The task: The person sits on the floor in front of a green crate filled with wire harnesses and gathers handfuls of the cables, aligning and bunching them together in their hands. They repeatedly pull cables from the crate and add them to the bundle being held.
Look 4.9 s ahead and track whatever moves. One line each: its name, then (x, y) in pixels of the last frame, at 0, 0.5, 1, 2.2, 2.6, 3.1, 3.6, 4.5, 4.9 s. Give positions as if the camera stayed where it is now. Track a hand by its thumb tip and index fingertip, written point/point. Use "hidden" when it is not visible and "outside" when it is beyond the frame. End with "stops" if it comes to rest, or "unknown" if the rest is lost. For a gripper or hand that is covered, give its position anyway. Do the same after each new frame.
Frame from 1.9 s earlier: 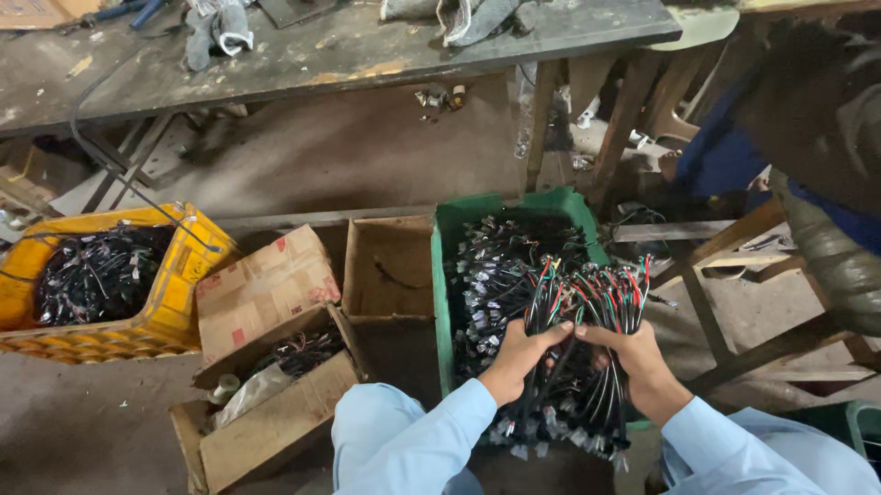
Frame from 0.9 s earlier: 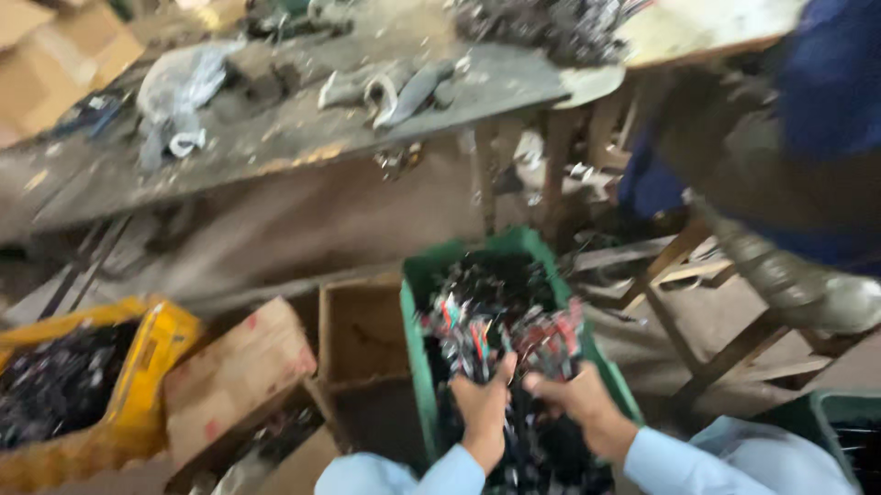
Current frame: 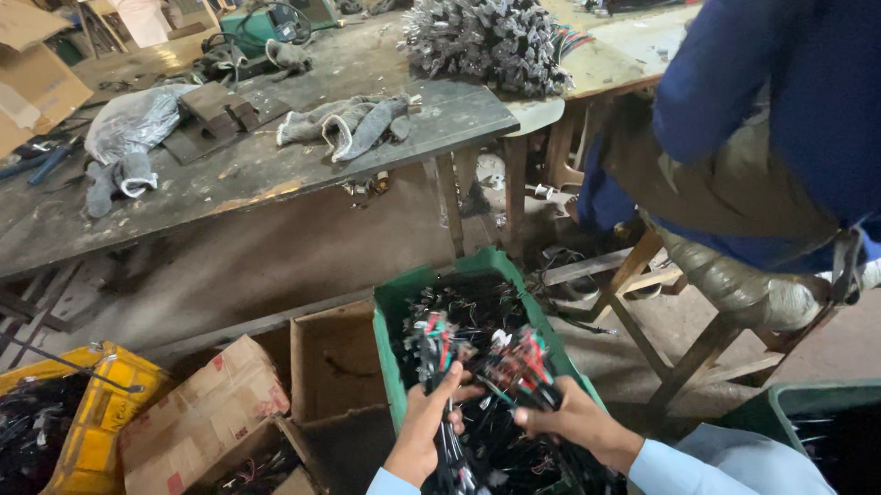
small bundle of black wire harnesses: (440, 401) (443, 406) (444, 402) (485, 398) (470, 393) (437, 381) (396, 386) (454, 400) (459, 410)
large bundle of black wire harnesses: (540, 406) (545, 401) (541, 400) (548, 403) (538, 395) (574, 369) (605, 363) (539, 405) (541, 402)
left hand: (459, 370)/(461, 371) (473, 390)/(461, 389) (473, 414)/(469, 397) (506, 379)/(500, 382) (496, 374)/(493, 379) (462, 358)/(453, 376) (385, 348)/(394, 365) (491, 381)/(480, 382) (494, 398)/(485, 395)
right hand: (518, 414)/(528, 416) (516, 421)/(531, 412) (514, 421)/(527, 414) (513, 396)/(520, 384) (508, 408)/(506, 382) (541, 364)/(559, 362) (589, 338)/(586, 339) (511, 430)/(520, 389) (513, 427)/(520, 384)

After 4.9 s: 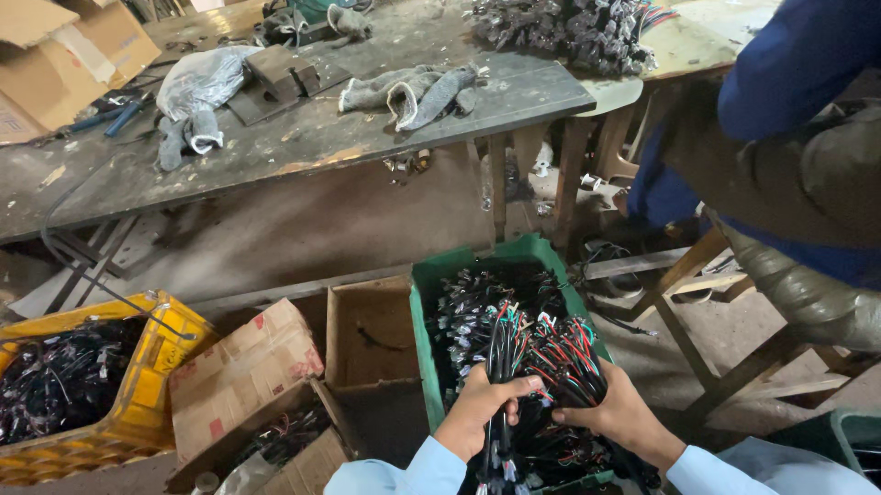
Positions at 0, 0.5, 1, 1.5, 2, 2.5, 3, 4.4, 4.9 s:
small bundle of black wire harnesses: (498, 392) (487, 394) (501, 402) (504, 403) (500, 394) (504, 391) (494, 370) (480, 377) (500, 380)
large bundle of black wire harnesses: (584, 395) (587, 391) (583, 396) (584, 397) (585, 394) (593, 416) (587, 421) (601, 412) (605, 396)
left hand: (536, 384)/(526, 381) (521, 374)/(515, 374) (530, 382)/(530, 384) (531, 391)/(532, 389) (538, 393)/(527, 392) (542, 411)/(534, 393) (529, 385)/(524, 372) (502, 349)/(505, 361) (518, 358)/(515, 369)
right hand: (552, 415)/(562, 374) (559, 416)/(564, 375) (559, 423)/(558, 370) (557, 420)/(562, 374) (562, 418)/(562, 372) (564, 429)/(560, 415) (561, 423)/(564, 417) (559, 396)/(571, 402) (572, 370)/(579, 370)

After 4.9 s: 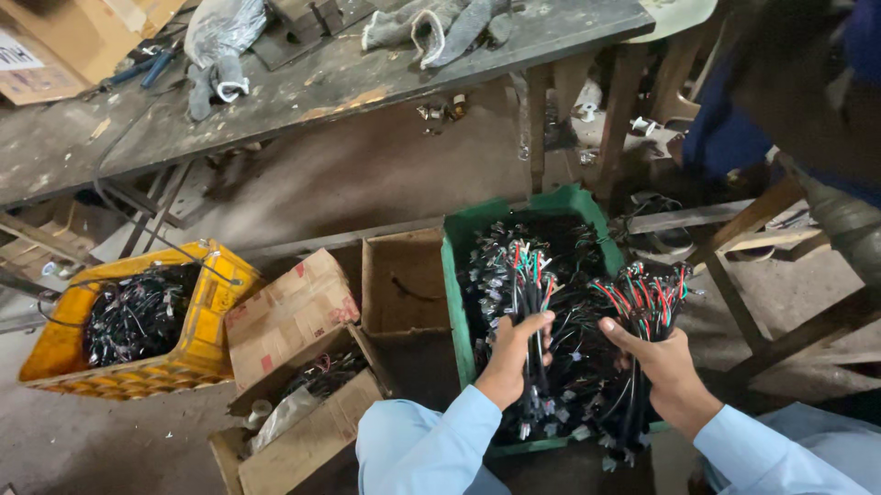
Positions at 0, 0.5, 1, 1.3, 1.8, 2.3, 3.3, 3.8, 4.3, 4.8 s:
small bundle of black wire harnesses: (529, 334) (549, 338) (534, 334) (531, 336) (523, 317) (525, 332) (538, 343) (548, 368) (581, 389) (574, 359)
large bundle of black wire harnesses: (639, 355) (611, 362) (633, 343) (642, 351) (630, 360) (650, 336) (645, 347) (695, 332) (691, 340) (705, 327)
left hand: (547, 314)/(544, 324) (563, 326)/(571, 330) (541, 302)/(552, 316) (542, 302)/(552, 316) (566, 320)/(552, 312) (555, 324)/(562, 319) (572, 328)/(570, 331) (585, 340)/(583, 354) (628, 394)/(615, 370) (599, 331)/(592, 354)
right hand: (605, 328)/(612, 327) (572, 352)/(577, 341) (599, 328)/(604, 316) (609, 331)/(613, 327) (598, 346)/(596, 345) (617, 322)/(623, 322) (613, 331)/(629, 328) (699, 286)/(716, 301) (680, 305)/(690, 317) (709, 296)/(717, 287)

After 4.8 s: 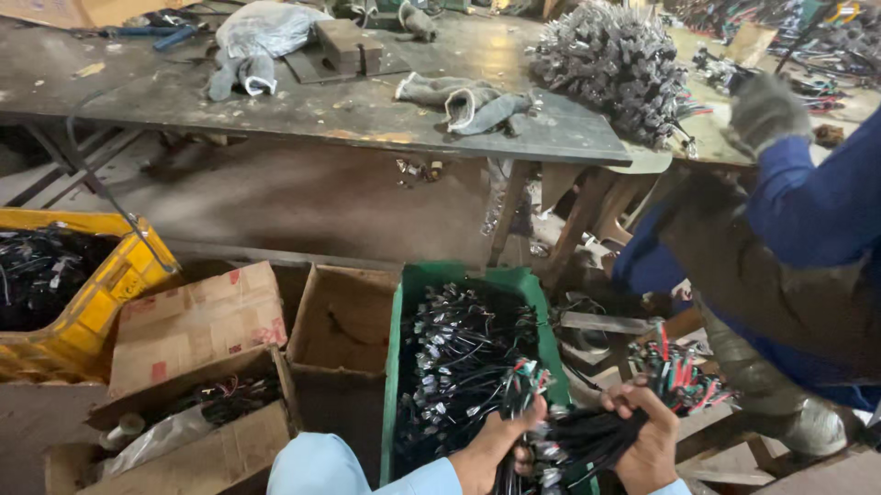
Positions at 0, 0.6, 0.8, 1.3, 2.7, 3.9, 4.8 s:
small bundle of black wire harnesses: (512, 426) (511, 439) (500, 447) (505, 443) (490, 426) (472, 405) (510, 423)
large bundle of black wire harnesses: (626, 419) (641, 416) (612, 417) (620, 412) (632, 411) (566, 440) (565, 432)
left hand: (540, 403)/(528, 425) (532, 402)/(542, 422) (522, 399)/(532, 416) (528, 417)/(545, 438) (520, 426)/(514, 430) (485, 386)/(489, 378) (528, 403)/(540, 428)
right hand: (634, 391)/(641, 385) (646, 385)/(653, 378) (600, 387)/(612, 389) (611, 373)/(626, 377) (601, 389)/(619, 383) (529, 446)/(534, 438) (534, 421)/(538, 414)

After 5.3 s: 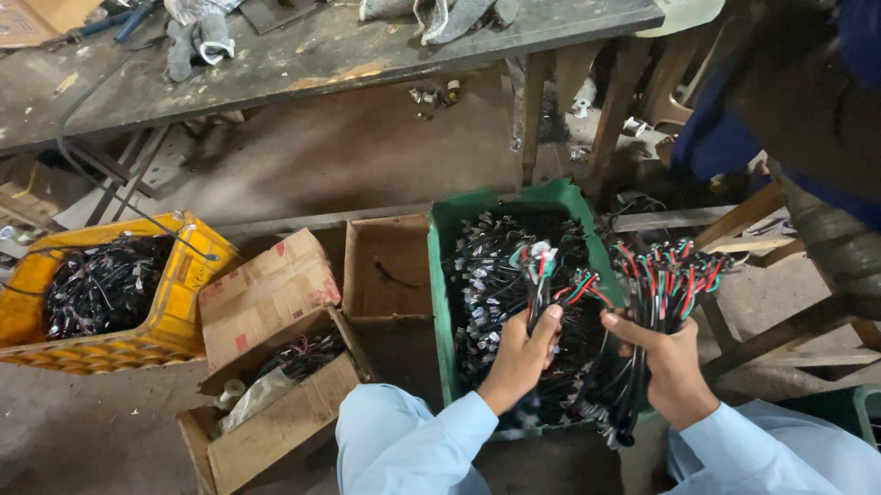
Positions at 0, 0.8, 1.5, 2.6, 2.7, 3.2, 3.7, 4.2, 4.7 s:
small bundle of black wire harnesses: (533, 327) (512, 334) (532, 343) (517, 336) (517, 339) (511, 318) (517, 320) (508, 335) (538, 344)
large bundle of black wire harnesses: (644, 334) (644, 335) (654, 326) (614, 338) (609, 341) (604, 339) (599, 347) (606, 350) (599, 370)
left hand: (558, 311)/(557, 332) (546, 308)/(542, 320) (565, 335)/(566, 332) (557, 324)/(546, 317) (564, 333)/(550, 324) (561, 343)/(552, 323) (555, 318)/(545, 319) (530, 302)/(525, 312) (566, 328)/(564, 336)
right hand: (608, 321)/(624, 313) (601, 341)/(617, 333) (605, 337)/(618, 326) (585, 360)/(598, 343) (577, 361)/(592, 347) (576, 369)/(584, 348) (569, 357)/(584, 355) (576, 343)/(578, 337) (575, 344)/(573, 336)

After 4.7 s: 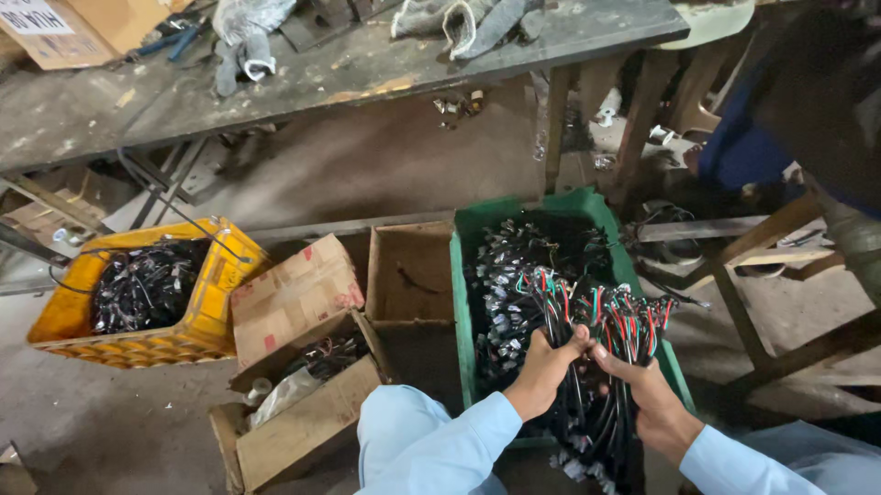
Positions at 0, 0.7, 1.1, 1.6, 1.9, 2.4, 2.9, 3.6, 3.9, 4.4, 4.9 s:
small bundle of black wire harnesses: (560, 351) (507, 316) (522, 342) (525, 346) (525, 346) (521, 344) (533, 346) (565, 356) (526, 326) (543, 334) (546, 318)
large bundle of black wire harnesses: (622, 378) (631, 366) (633, 362) (636, 377) (634, 372) (626, 371) (643, 366) (629, 367) (637, 374) (630, 382) (633, 366)
left hand: (588, 335)/(586, 343) (545, 294)/(544, 314) (561, 334)/(563, 335) (565, 350)/(568, 342) (556, 344)/(556, 337) (556, 336)/(555, 331) (555, 319)/(556, 333) (582, 333)/(591, 355) (554, 306)/(557, 317) (583, 342)/(576, 326) (568, 337)/(572, 330)
right hand: (598, 351)/(596, 343) (592, 366)/(600, 359) (594, 375)/(606, 370) (597, 391)/(594, 375) (601, 374)/(597, 357) (586, 381)/(590, 369) (612, 332)/(625, 332) (594, 352)/(593, 347) (609, 359)/(606, 348) (607, 355)/(603, 354) (603, 365)/(609, 356)

